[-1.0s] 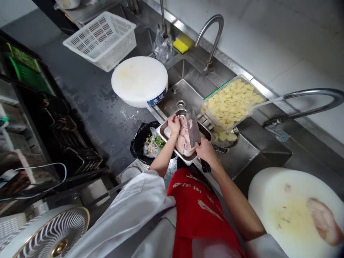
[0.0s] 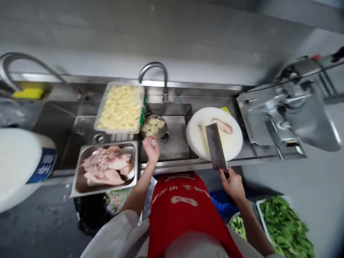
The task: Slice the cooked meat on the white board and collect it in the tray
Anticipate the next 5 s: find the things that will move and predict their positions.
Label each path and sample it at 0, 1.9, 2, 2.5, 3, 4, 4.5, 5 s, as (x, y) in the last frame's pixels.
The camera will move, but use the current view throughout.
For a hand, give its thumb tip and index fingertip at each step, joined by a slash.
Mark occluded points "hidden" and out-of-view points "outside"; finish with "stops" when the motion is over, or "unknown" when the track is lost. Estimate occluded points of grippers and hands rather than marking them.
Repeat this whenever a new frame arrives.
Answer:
steel cleaver with black handle: (216, 147) (227, 148) (229, 148) (257, 158) (250, 148) (226, 130) (222, 139) (218, 150)
slab of cooked pork: (223, 125) (223, 125) (223, 125) (224, 126) (207, 118) (177, 218) (150, 226) (139, 238)
left hand: (157, 140)/(158, 139) (131, 154)/(122, 150) (154, 139)/(152, 138) (232, 132)/(231, 127) (221, 111)/(212, 112) (173, 226)/(171, 212) (138, 231)/(143, 215) (122, 248)/(130, 228)
right hand: (220, 171)/(221, 173) (236, 165)/(235, 166) (239, 164)/(238, 164) (265, 175)/(263, 178) (260, 159)/(261, 165) (231, 139)/(236, 143) unknown

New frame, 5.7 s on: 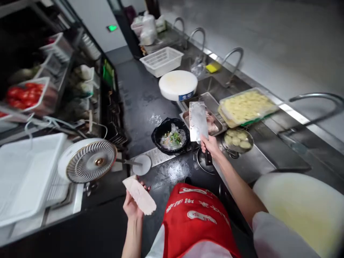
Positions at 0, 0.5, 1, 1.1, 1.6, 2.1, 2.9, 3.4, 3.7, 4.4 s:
steel cleaver with black handle: (198, 123) (163, 120) (199, 138) (226, 158) outside outside outside outside outside outside
slab of cooked pork: (140, 195) (130, 220) (157, 176) (170, 167) (290, 208) (315, 230) (295, 220) (302, 224) (299, 226) (314, 227)
left hand: (129, 190)/(136, 179) (116, 221)/(121, 210) (158, 167)/(154, 161) (174, 158)/(171, 153) (338, 225)/(314, 209) outside/(327, 236) (298, 221)/(295, 215) (315, 242)/(330, 235) outside/(330, 236) (334, 249)/(341, 245)
right hand: (199, 135)/(202, 140) (171, 127)/(171, 126) (205, 144)/(202, 138) (236, 165)/(235, 159) outside outside outside outside outside outside

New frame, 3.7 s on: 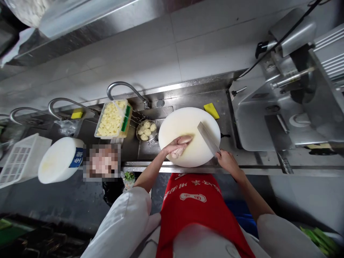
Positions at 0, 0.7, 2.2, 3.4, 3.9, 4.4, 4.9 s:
steel cleaver with black handle: (209, 139) (205, 137) (196, 136) (197, 137) (196, 138) (196, 142) (196, 141)
slab of cooked pork: (179, 149) (183, 140) (185, 140) (184, 140) (180, 143) stops
left hand: (186, 143)/(187, 137) (188, 143)/(189, 137) (188, 143)/(189, 135) (187, 139)/(187, 134) (191, 142)/(192, 140) stops
right hand: (217, 153)/(217, 155) (214, 152)/(215, 153) (205, 151)/(206, 152) (206, 150)/(206, 151) (207, 153)/(207, 154) (212, 161)/(209, 156) (214, 161)/(211, 158)

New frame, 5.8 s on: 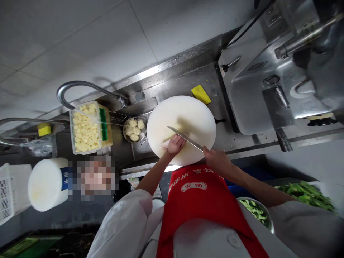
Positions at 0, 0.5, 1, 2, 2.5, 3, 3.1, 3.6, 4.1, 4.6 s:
steel cleaver with black handle: (186, 138) (186, 136) (180, 131) (184, 135) (187, 140) (184, 137) (191, 143) (181, 135) (191, 144) (175, 126)
right hand: (210, 155)/(206, 151) (211, 155)/(206, 153) (199, 144)/(195, 143) (205, 152)/(201, 151) (209, 158)/(206, 157) (208, 157)/(205, 155) (211, 160)/(208, 158) (202, 151)/(198, 148) (215, 163)/(211, 163) (192, 141)/(189, 138)

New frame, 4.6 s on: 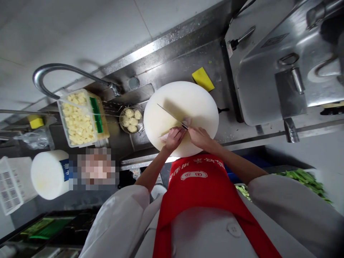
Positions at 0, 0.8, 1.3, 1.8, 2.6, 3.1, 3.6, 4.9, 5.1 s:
steel cleaver with black handle: (174, 117) (185, 131) (174, 120) (186, 133) (177, 121) (188, 134) (178, 125) (180, 128) (174, 123)
right hand: (193, 133)/(190, 130) (210, 152)/(206, 150) (193, 135)/(190, 134) (211, 156)/(207, 154) (195, 138)/(192, 136) (208, 155)/(205, 154) (198, 145)/(195, 143) (199, 148)/(196, 146) (191, 138)/(188, 136)

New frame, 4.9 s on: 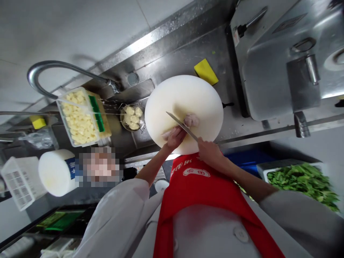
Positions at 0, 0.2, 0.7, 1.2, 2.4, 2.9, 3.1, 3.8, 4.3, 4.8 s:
steel cleaver with black handle: (183, 126) (176, 121) (184, 131) (184, 130) (189, 136) (174, 119) (177, 128) (180, 129) (188, 137) (181, 130)
right hand: (203, 146)/(200, 144) (194, 136)/(191, 134) (205, 154)/(203, 152) (206, 154)/(204, 151) (209, 155)/(206, 153) (193, 137)/(190, 134) (197, 148)/(195, 146) (201, 154)/(199, 152) (204, 158)/(201, 156) (201, 154)/(198, 153)

